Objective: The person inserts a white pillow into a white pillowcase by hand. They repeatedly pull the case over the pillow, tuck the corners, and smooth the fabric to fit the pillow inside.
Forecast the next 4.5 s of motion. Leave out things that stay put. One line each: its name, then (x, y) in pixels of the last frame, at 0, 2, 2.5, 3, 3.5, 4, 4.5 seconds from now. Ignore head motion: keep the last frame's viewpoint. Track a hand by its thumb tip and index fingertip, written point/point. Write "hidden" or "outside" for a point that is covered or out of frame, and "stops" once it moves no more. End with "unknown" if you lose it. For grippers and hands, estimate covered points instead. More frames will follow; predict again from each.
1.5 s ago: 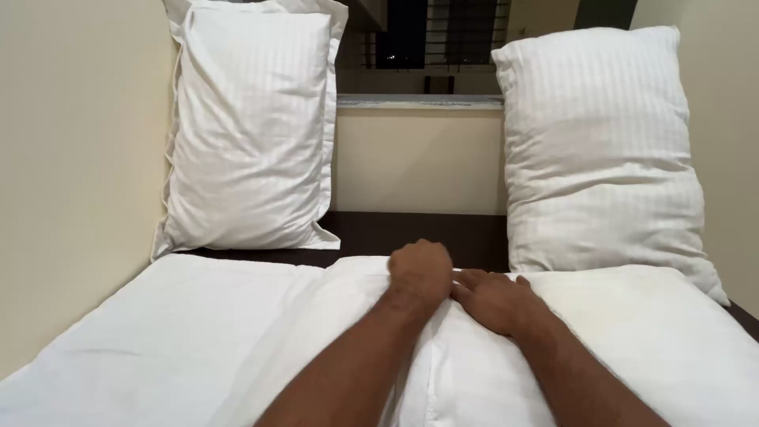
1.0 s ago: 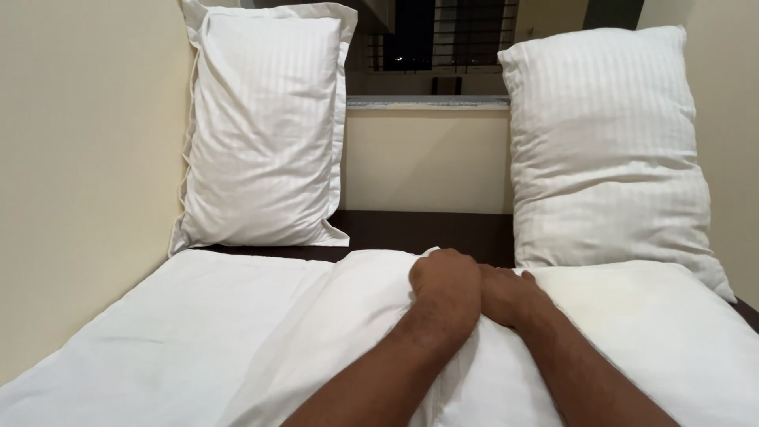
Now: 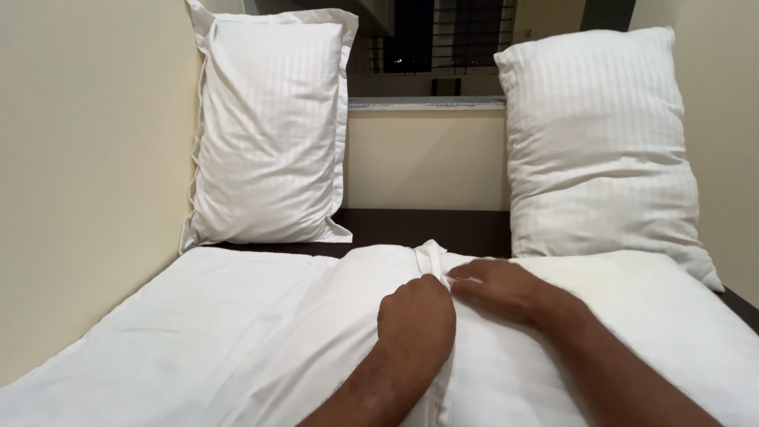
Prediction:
bare white pillow with yellowish stain: (546, 344) (577, 332) (584, 334) (579, 320) (587, 326) (583, 327) (580, 317)
left hand: (434, 319)/(429, 314) (458, 407)/(394, 397) (460, 368)/(442, 362) (428, 303)/(419, 308) (439, 291)/(421, 288) (433, 263)/(426, 262) (434, 246)/(427, 247)
right hand: (451, 286)/(454, 278) (461, 327)/(466, 279) (467, 354)/(461, 295) (473, 349)/(462, 304) (457, 309)/(461, 278) (461, 310)/(462, 277) (459, 314)/(456, 282)

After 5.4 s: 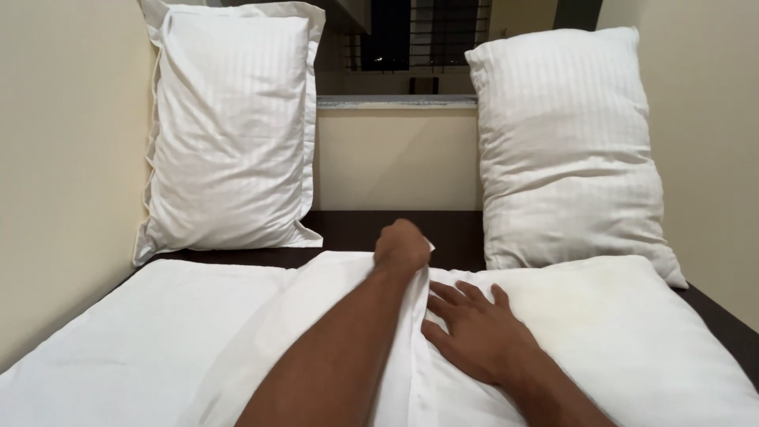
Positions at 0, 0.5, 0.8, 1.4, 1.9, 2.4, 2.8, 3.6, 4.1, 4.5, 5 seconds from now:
bare white pillow with yellowish stain: (557, 338) (562, 349) (554, 348) (558, 331) (568, 347) (565, 350) (561, 352) (553, 352) (547, 350) (545, 349) (552, 345)
white pillowcase: (243, 344) (233, 358) (227, 356) (229, 359) (233, 359) (238, 352) (232, 358) (224, 363) (223, 358) (218, 352) (221, 337)
left hand: (420, 247)/(416, 247) (438, 286)/(428, 285) (467, 271)/(453, 264) (411, 309)/(408, 301) (424, 338)/(411, 319) (424, 306)/(411, 298) (404, 372)/(401, 363) (408, 415)/(379, 408) (417, 417)/(364, 404) (394, 403)/(372, 385) (394, 276)/(385, 276)
right hand: (427, 327)/(430, 296) (448, 312)/(441, 306) (453, 302)/(450, 306) (437, 356)/(437, 308) (424, 349)/(428, 301) (418, 354)/(425, 295) (421, 349)/(426, 298) (412, 346)/(426, 294) (417, 344)/(423, 293) (414, 361)/(415, 303) (416, 372)/(415, 315)

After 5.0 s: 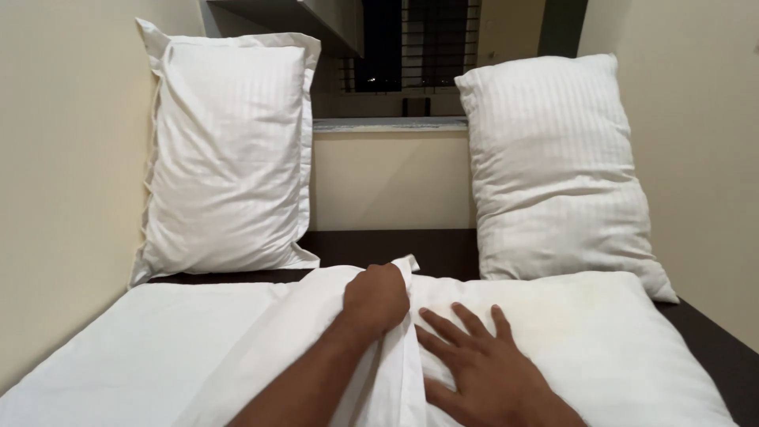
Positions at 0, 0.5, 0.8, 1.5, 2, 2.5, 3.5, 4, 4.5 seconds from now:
bare white pillow with yellowish stain: (551, 356) (541, 336) (536, 333) (538, 329) (541, 330) (537, 336) (517, 372) (512, 367) (503, 362)
white pillowcase: (237, 356) (248, 341) (248, 329) (263, 327) (264, 329) (257, 333) (251, 355) (230, 366) (271, 362)
left hand: (400, 293)/(392, 294) (398, 289)/(384, 293) (397, 288)/(384, 289) (389, 269)/(385, 269) (411, 270)/(402, 270) (410, 267)/(402, 270) (403, 283)/(382, 277) (423, 306)/(395, 282) (331, 291)/(328, 294)
right hand: (425, 384)/(422, 331) (429, 353)/(417, 320) (416, 290)/(426, 280) (416, 295)/(419, 278) (416, 298)/(415, 284) (418, 295)/(421, 282) (489, 301)/(495, 288) (511, 302)/(520, 286) (551, 297)/(547, 289)

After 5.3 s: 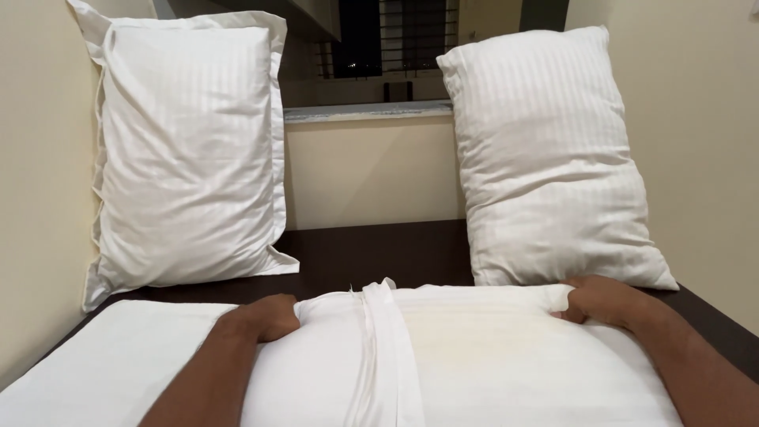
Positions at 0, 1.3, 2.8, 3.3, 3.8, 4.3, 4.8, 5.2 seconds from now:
bare white pillow with yellowish stain: (492, 362) (488, 307) (469, 381) (441, 358) (434, 355) (429, 356) (428, 345) (424, 350)
white pillowcase: (285, 368) (220, 343) (200, 392) (199, 383) (200, 389) (194, 399) (207, 388) (187, 385)
left hand: (298, 334)/(295, 315) (178, 270)/(159, 208) outside (197, 387)/(164, 361) (170, 338)/(162, 336) outside (115, 386)/(88, 386) (77, 317)/(70, 304)
right hand: (562, 312)/(571, 280) (642, 294)/(729, 209) (270, 396)/(279, 326) (271, 405)/(287, 333) (271, 401)/(288, 333) (274, 400)/(288, 332) (282, 401)/(296, 334) (281, 406)/(294, 336)

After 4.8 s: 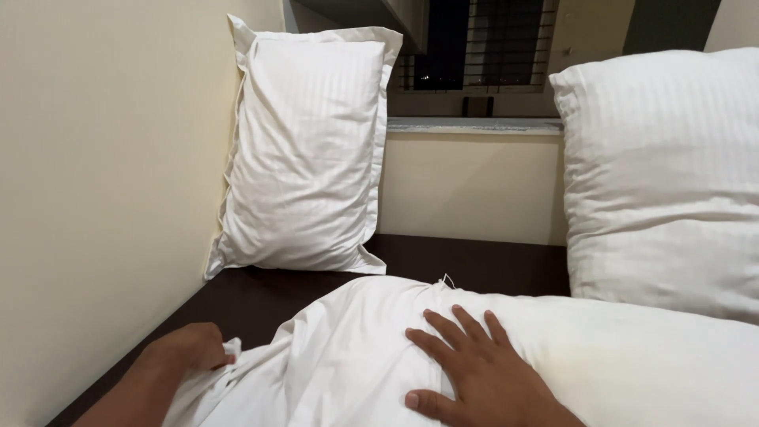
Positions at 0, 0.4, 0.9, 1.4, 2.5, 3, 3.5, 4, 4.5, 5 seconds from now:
bare white pillow with yellowish stain: (569, 370) (564, 375) (561, 370) (560, 372) (557, 367) (552, 369) (540, 355) (522, 346) (560, 379) outside
white pillowcase: (308, 368) (296, 361) (288, 376) (266, 390) (271, 364) (274, 361) (272, 353) (279, 346) (272, 355) (265, 393)
left hand: (239, 350)/(215, 345) (220, 283)/(213, 271) (143, 346)/(116, 350) (26, 393)/(13, 390) (159, 325)/(169, 307) (178, 321)/(161, 341) (196, 304)/(197, 307) (213, 290)/(200, 281) (173, 347)/(159, 351) (245, 376)/(237, 353)
right hand: (411, 397)/(417, 333) (409, 401)/(414, 334) (419, 396)/(421, 331) (420, 391)/(421, 329) (416, 398)/(417, 332) (417, 400)/(418, 334) (416, 400)/(412, 331) (407, 395)/(404, 323) (410, 401)/(413, 331) (438, 409)/(456, 361)

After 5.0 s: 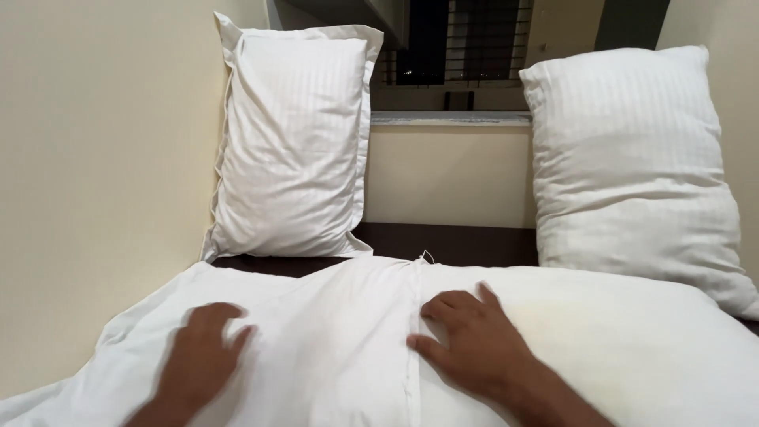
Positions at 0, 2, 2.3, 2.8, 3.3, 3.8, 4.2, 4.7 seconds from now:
bare white pillow with yellowish stain: (551, 350) (575, 361) (581, 361) (579, 358) (580, 363) (613, 362) (591, 365) (589, 357)
white pillowcase: (267, 350) hidden (286, 361) (289, 362) (301, 354) (303, 353) (304, 353) (321, 346)
right hand: (415, 345)/(431, 310) outside/(443, 368) (452, 426)/(443, 369) (461, 411)/(448, 378) (463, 409)/(444, 381) outside/(476, 358) (479, 420)/(475, 355) (492, 408)/(471, 377)

